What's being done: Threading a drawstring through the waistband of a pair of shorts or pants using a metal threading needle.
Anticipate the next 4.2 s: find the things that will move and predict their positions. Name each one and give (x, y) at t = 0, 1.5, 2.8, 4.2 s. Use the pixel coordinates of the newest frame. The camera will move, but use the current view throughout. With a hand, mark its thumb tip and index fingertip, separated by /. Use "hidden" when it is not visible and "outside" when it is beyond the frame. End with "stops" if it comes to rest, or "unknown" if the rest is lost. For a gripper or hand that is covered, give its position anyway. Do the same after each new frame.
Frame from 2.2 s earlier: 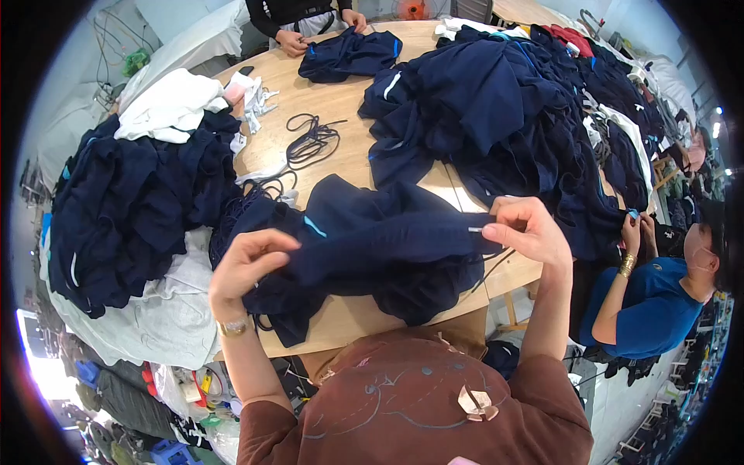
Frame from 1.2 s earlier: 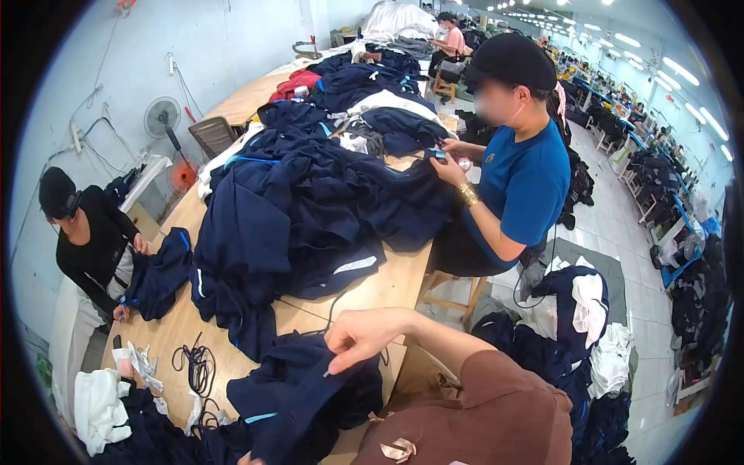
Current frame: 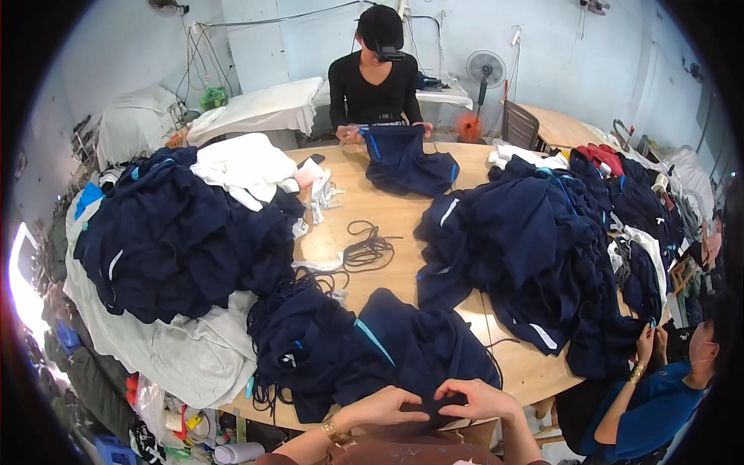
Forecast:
left hand: (427, 415)/(407, 412) (356, 340)/(353, 328) (417, 409)/(413, 404) (381, 314)/(372, 310)
right hand: (442, 415)/(436, 398) (466, 384)/(476, 372) (401, 398)/(406, 366) (496, 337)/(503, 321)

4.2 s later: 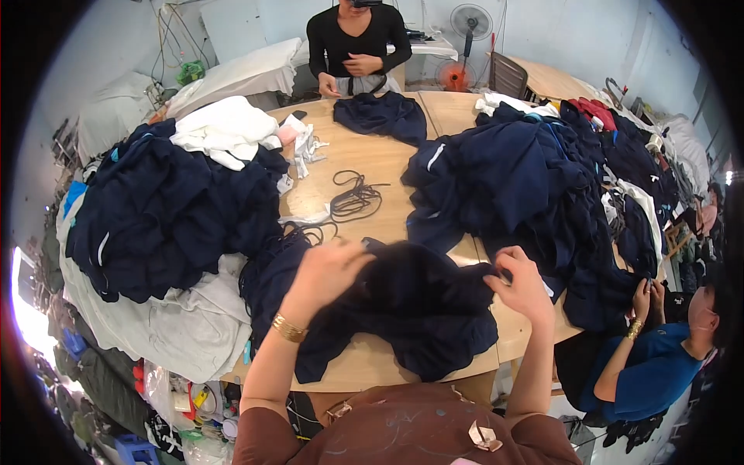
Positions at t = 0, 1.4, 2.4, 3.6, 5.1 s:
navy shorts with turquoise stripe: (407, 305) (425, 307) (414, 299) (447, 306) (428, 317)
navy drawstring: hidden hidden (511, 289) (498, 337) hidden
left hand: (368, 261)/(359, 258) (403, 331)/(390, 323) (340, 265)/(333, 250) (422, 303)/(418, 289) (427, 311)/(410, 307)
right hand: (489, 282)/(496, 265) (470, 312)/(478, 303) (374, 308)/(397, 271) (519, 244)/(530, 236) (499, 252)/(505, 255)

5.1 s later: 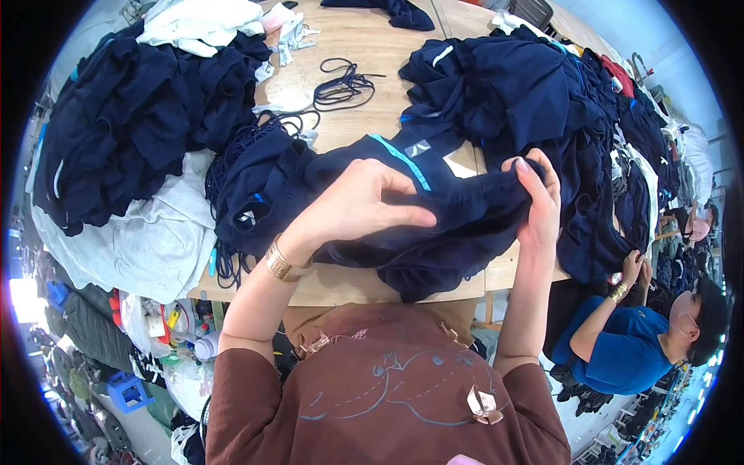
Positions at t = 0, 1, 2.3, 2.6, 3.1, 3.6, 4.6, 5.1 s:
navy shorts with turquoise stripe: (424, 227) (433, 219) (435, 228) (432, 232) (434, 228) (406, 221) (448, 233) (407, 221)
left hand: (426, 218)/(404, 211) (435, 188)/(409, 200) (431, 207)/(416, 210) (439, 222)/(423, 221) (439, 222)/(414, 215) (432, 218)/(411, 211) (451, 267)/(418, 245) (449, 236)/(434, 225)
right hand: (518, 166)/(524, 172) (551, 176)/(549, 178) (528, 200)/(537, 198) (534, 199)/(538, 194) (511, 206)/(523, 202) (443, 224)/(456, 176) (546, 241)/(561, 245) (443, 249)/(450, 177)

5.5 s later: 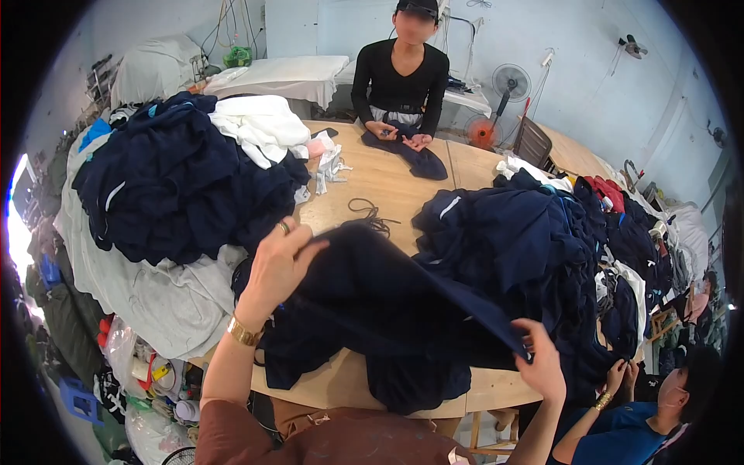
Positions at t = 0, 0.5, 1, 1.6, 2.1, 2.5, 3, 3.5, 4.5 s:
navy shorts with turquoise stripe: (389, 314) (431, 355) (411, 342) (409, 356) (405, 327) (411, 343) (458, 348) (435, 360) (418, 361)
left hand: (329, 250)/(314, 246) (414, 346)/(414, 331) (383, 294)/(389, 277) (420, 358)/(401, 351) (342, 271)/(330, 264) (433, 358)/(420, 344) (357, 293)/(362, 281) (380, 334)/(387, 332) (427, 368)/(411, 361)
right hand: (518, 358)/(521, 324) (516, 353)/(533, 355) (489, 331)/(495, 337) (448, 356)/(462, 329) (521, 338)/(527, 302) (446, 375)/(465, 340) (586, 345)/(588, 348) (537, 340)/(540, 342) (476, 358)/(480, 360)

